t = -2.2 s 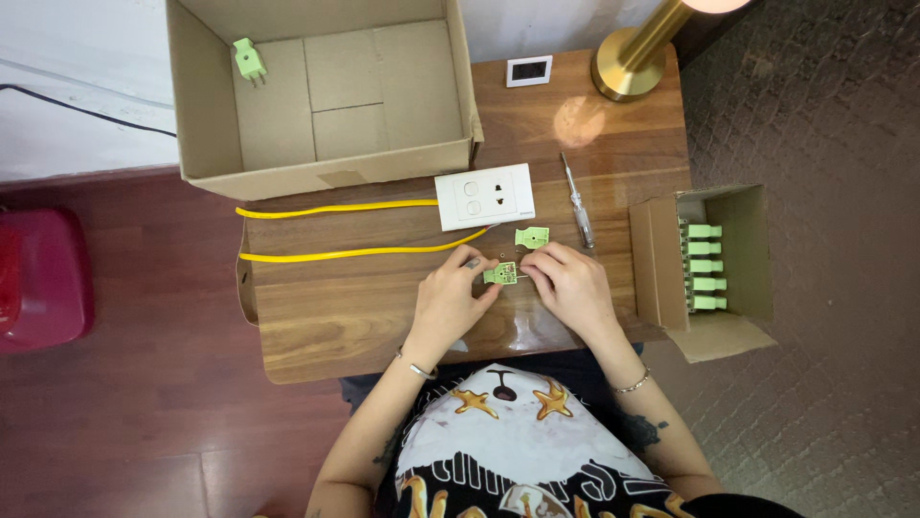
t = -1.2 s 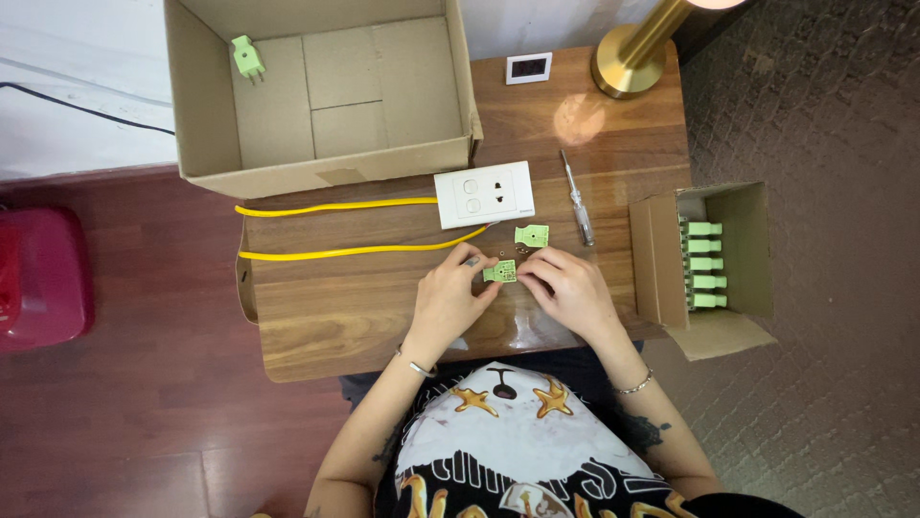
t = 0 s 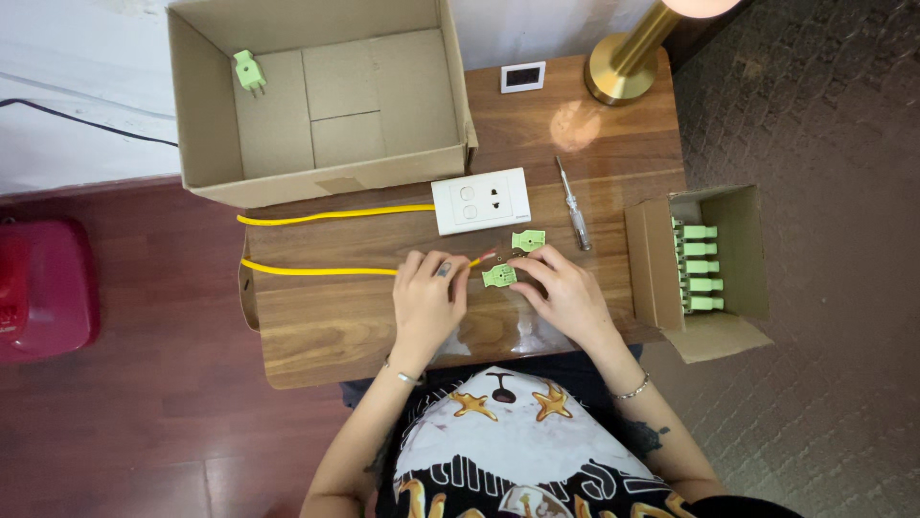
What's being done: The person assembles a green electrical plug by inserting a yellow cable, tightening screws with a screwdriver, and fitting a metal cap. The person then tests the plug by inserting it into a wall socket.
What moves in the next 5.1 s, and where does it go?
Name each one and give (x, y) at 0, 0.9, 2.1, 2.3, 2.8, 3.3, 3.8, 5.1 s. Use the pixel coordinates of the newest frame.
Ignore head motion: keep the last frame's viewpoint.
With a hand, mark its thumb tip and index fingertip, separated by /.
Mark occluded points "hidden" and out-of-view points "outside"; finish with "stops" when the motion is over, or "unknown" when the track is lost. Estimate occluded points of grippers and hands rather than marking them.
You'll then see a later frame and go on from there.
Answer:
right hand: (513, 287)/(512, 265) (513, 287)/(511, 266) (529, 282)/(522, 285) (522, 278)/(516, 279) (535, 260)/(533, 259) (529, 265)/(527, 264) (526, 270)/(522, 271) (545, 250)/(545, 225)

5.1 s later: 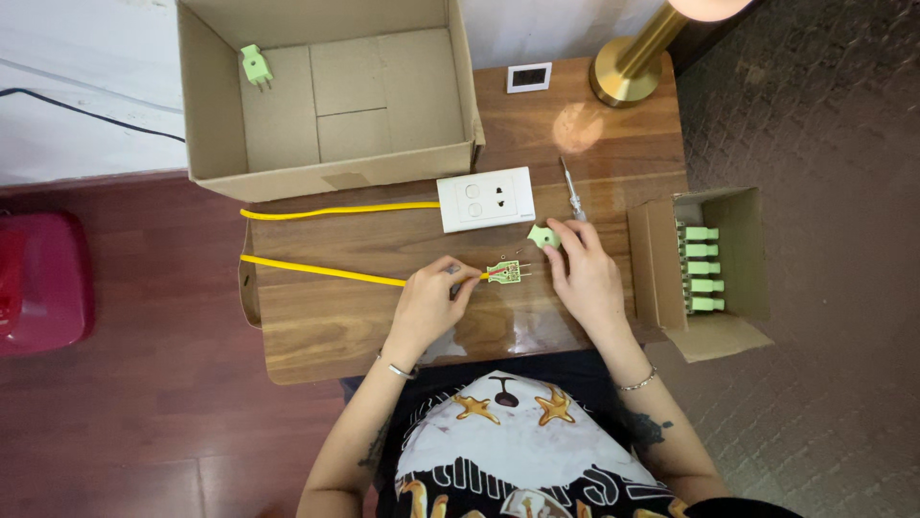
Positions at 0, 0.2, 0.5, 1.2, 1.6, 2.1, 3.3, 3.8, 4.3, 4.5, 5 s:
green plug cover half: (543, 236) (545, 237) (544, 241) (507, 273) (503, 273) (503, 272) (507, 271) (509, 272) (503, 279) stops
left hand: (473, 283)/(480, 278) (472, 284)/(480, 278) (474, 284)/(480, 279) (474, 283)/(480, 278) (473, 283)/(480, 278) (473, 281)/(478, 278) (495, 280)/(497, 282) (497, 278)/(495, 278) (500, 261)/(492, 265) (497, 262)/(487, 261) (479, 265)/(478, 262)
right hand: (548, 249)/(548, 225) (545, 254)/(553, 229) (541, 258)/(548, 235) (513, 288)/(510, 262) (510, 289)/(506, 266) (509, 286)/(508, 267) (518, 288)/(521, 282) (509, 284)/(509, 267) stops

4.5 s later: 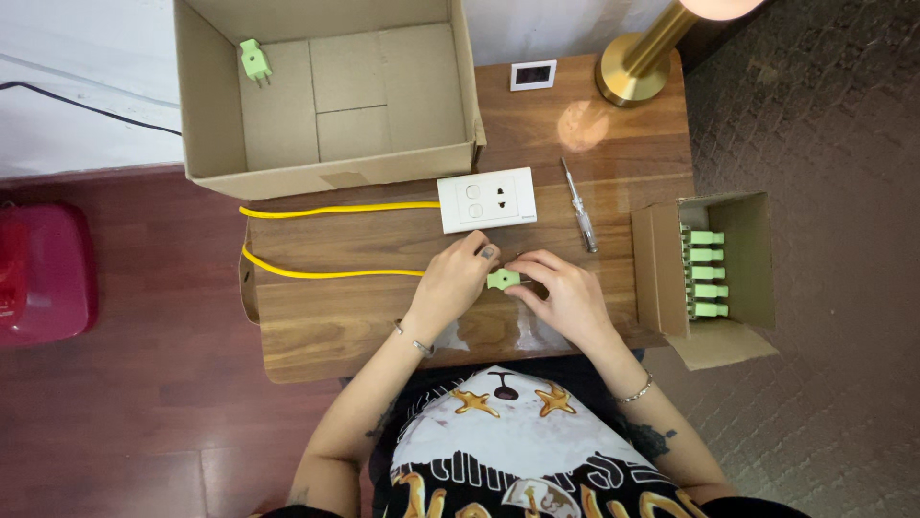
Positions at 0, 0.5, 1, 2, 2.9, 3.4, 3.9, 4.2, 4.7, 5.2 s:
green plug base half: (503, 279) (501, 274) (511, 275) (509, 276) (507, 278) (498, 258) stops
green plug cover half: (503, 281) (501, 276) (511, 277) (510, 276) (509, 275) (500, 255) stops
left hand: (498, 263)/(488, 262) (480, 265)/(479, 262) (502, 285)/(498, 275) (496, 290)/(499, 282) (493, 286)/(500, 274) (494, 270)/(494, 259) (498, 271)/(500, 261) (501, 273)/(503, 263) (501, 272)/(504, 263) (496, 268)/(498, 258)
right hand: (508, 291)/(508, 273) (507, 286)/(506, 269) (511, 287)/(510, 269) (507, 286)/(507, 269) (523, 271)/(514, 252) (521, 253)/(520, 256) (510, 258)/(509, 261) (507, 258)/(505, 261) (511, 260)/(512, 258) (578, 232)/(594, 232)

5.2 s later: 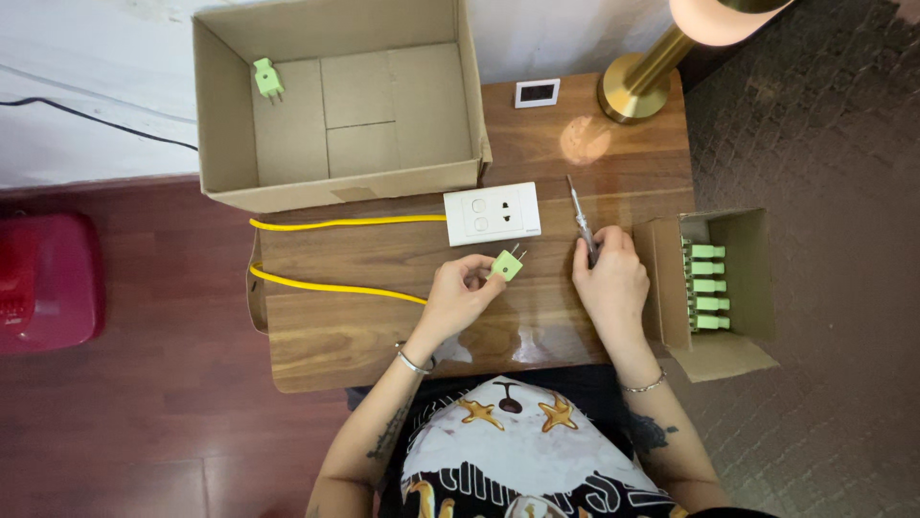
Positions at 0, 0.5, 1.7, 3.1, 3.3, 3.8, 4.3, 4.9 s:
clear-handled screwdriver: (582, 223) (564, 286) (549, 290) (549, 289) (549, 285) stops
metal plug prong: (522, 255) (516, 244) (514, 245) stops
right hand: (582, 246)/(598, 245) (573, 300)/(579, 289) (561, 302)/(567, 294) (558, 300)/(560, 290) (560, 292)/(559, 278) (559, 293)/(557, 281) (558, 293)/(559, 287) (553, 296)/(553, 288)

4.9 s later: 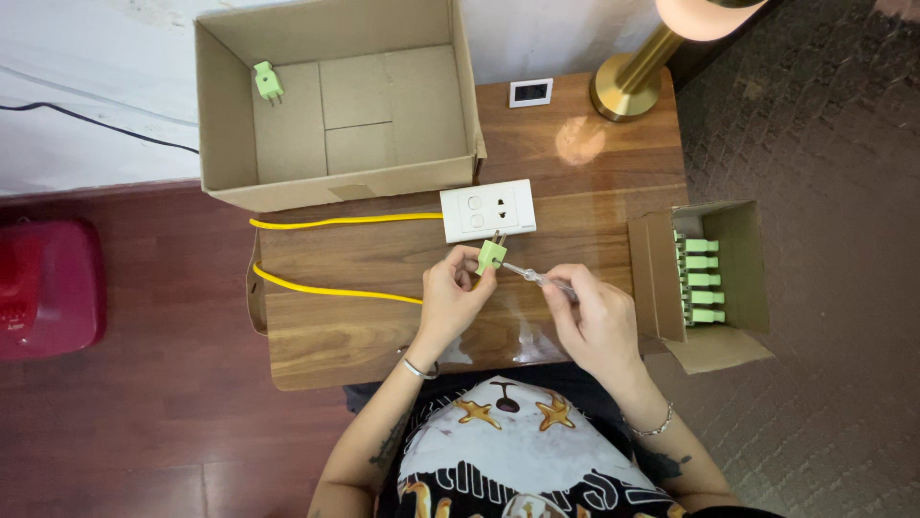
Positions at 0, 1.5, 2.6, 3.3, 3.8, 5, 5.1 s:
green plug base half: (490, 258) (490, 257) (490, 259) (490, 257) (491, 256) (496, 236) (506, 223)
green plug cover half: (492, 256) (491, 256) (491, 257) (492, 254) (492, 253) (496, 234) (506, 221)
yellow cable: (365, 294) (366, 293) (365, 295) (366, 292) (365, 290) (373, 265) (380, 255)
clear-handled screwdriver: (538, 278) (541, 272) (536, 279) (544, 273) (582, 224) (573, 222) (573, 222)
left hand: (488, 273)/(486, 261) (489, 273)/(485, 261) (487, 276)/(486, 261) (486, 273)/(486, 256) (489, 271)/(486, 256) (492, 255)/(491, 246) (503, 267)/(506, 263)
right hand: (548, 289)/(548, 282) (555, 281)/(561, 277) (544, 292)/(551, 285) (552, 278)/(569, 280) (584, 240)/(602, 242) (504, 231)/(490, 222) (515, 220)/(502, 212)

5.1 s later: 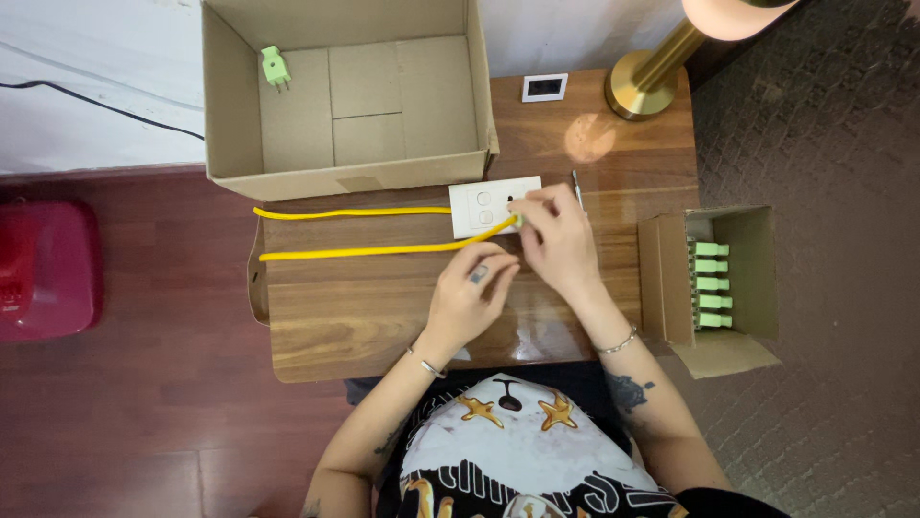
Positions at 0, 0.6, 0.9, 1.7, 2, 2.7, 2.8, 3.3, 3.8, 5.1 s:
green plug base half: (517, 220) (525, 197) (520, 200) stops
green plug cover half: (517, 219) (528, 195) (523, 198) stops
yellow cable: (388, 249) (390, 223) stops
left hand: (514, 265)/(517, 262) (487, 236)/(484, 213) (486, 233)/(482, 202) (488, 236)/(485, 204) (487, 234)/(482, 202) (481, 216)/(476, 201) (475, 217)/(472, 204) (495, 219)/(476, 197) (502, 230)/(480, 198) (501, 228)/(480, 197)
right hand: (526, 217)/(514, 209) (512, 202)/(518, 187) (511, 205)/(516, 192) (504, 208)/(514, 194) stops

